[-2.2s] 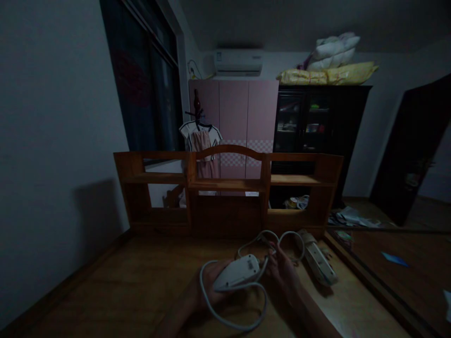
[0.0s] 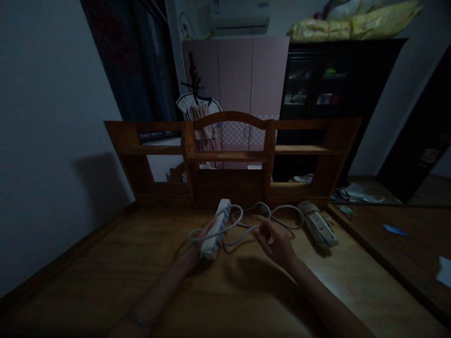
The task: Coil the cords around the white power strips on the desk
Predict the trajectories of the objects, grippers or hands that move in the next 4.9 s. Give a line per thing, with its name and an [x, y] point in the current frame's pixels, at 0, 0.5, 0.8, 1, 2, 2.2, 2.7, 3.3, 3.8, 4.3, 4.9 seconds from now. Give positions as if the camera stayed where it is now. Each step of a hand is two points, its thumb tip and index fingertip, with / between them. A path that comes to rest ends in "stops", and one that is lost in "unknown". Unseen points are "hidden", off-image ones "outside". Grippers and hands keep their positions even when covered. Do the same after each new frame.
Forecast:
white power strip with cord: [216, 229] [226, 244] [233, 257] [234, 270] [181, 240] [129, 232] [155, 243] [103, 226] [213, 327] outside [222, 322]
left hand: [219, 224]/[226, 225] [223, 232]/[235, 243] [228, 245]/[237, 249] [228, 254]/[237, 256] [186, 239]/[185, 221] [144, 237]/[118, 225] [166, 251]/[167, 225] [134, 246]/[90, 219] [198, 309]/[217, 273] [227, 330]/[239, 295] [217, 319]/[233, 311]
right hand: [256, 233]/[254, 218] [256, 231]/[252, 225] [271, 218]/[266, 222] [276, 214]/[272, 227] [283, 218]/[282, 236] [274, 254]/[269, 270] [227, 302]/[235, 255] [238, 331]/[241, 335] [264, 286]/[264, 270] [255, 242]/[255, 241] [234, 265]/[227, 261]

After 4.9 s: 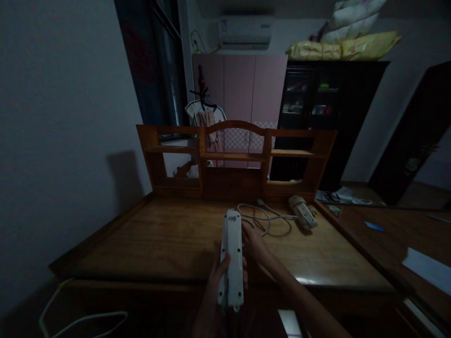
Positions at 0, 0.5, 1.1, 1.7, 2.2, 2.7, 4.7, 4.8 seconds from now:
white power strip with cord: [232, 260] [226, 265] [231, 287] [233, 286] [236, 283] [226, 276] [209, 239] [206, 237]
left hand: [230, 253]/[239, 253] [223, 259]/[238, 268] [228, 271]/[245, 270] [225, 258]/[247, 273] [229, 258]/[250, 272] [226, 258]/[221, 247] [211, 222]/[209, 220] [210, 222]/[207, 219]
right hand: [239, 229]/[234, 228] [233, 238]/[229, 237] [237, 244]/[234, 241] [248, 218]/[242, 221] [244, 221]/[238, 224] [234, 242]/[231, 245] [235, 224]/[240, 228] [237, 224]/[243, 227]

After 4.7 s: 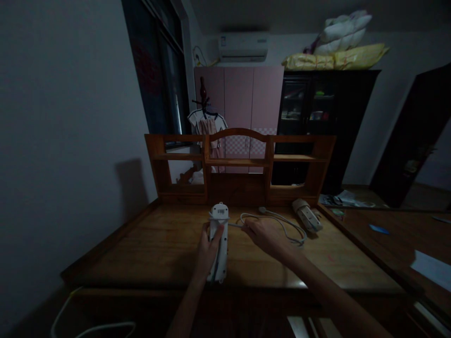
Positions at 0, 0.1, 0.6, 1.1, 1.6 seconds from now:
white power strip with cord: [218, 243] [216, 241] [231, 234] [248, 246] [252, 250]
left hand: [220, 226]/[218, 224] [219, 226]/[215, 224] [241, 233]/[232, 223] [258, 249]/[251, 234] [259, 249]/[255, 235]
right hand: [244, 227]/[248, 232] [245, 228]/[251, 230] [247, 225]/[246, 228] [245, 225]/[250, 219] [243, 229]/[246, 222]

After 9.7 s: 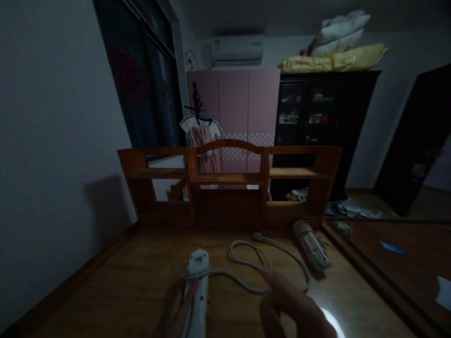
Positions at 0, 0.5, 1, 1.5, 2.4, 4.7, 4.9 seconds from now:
white power strip with cord: [196, 294] [207, 303] [205, 296] [237, 311] [250, 332] [230, 313] [254, 330]
left hand: [199, 281]/[205, 290] [204, 290]/[220, 301] [214, 276]/[210, 268] [254, 324]/[249, 293] [258, 318]/[259, 311] [244, 312]/[236, 288] outside/[257, 314]
right hand: [261, 294]/[255, 262] [229, 283]/[225, 287] [247, 287]/[249, 292] [246, 301]/[246, 301] [237, 304]/[235, 296] [225, 313]/[233, 305] [229, 318]/[238, 300]

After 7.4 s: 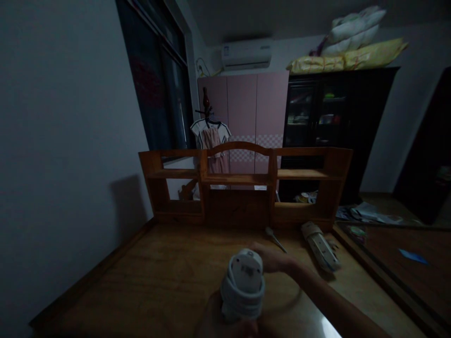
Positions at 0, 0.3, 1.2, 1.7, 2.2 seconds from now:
white power strip with cord: [243, 291] [207, 278] [235, 293] [262, 323] [285, 332]
right hand: [245, 277]/[246, 276] [245, 267]/[246, 275] [250, 293]/[245, 291] [251, 299]/[249, 297] [254, 267]/[256, 269]

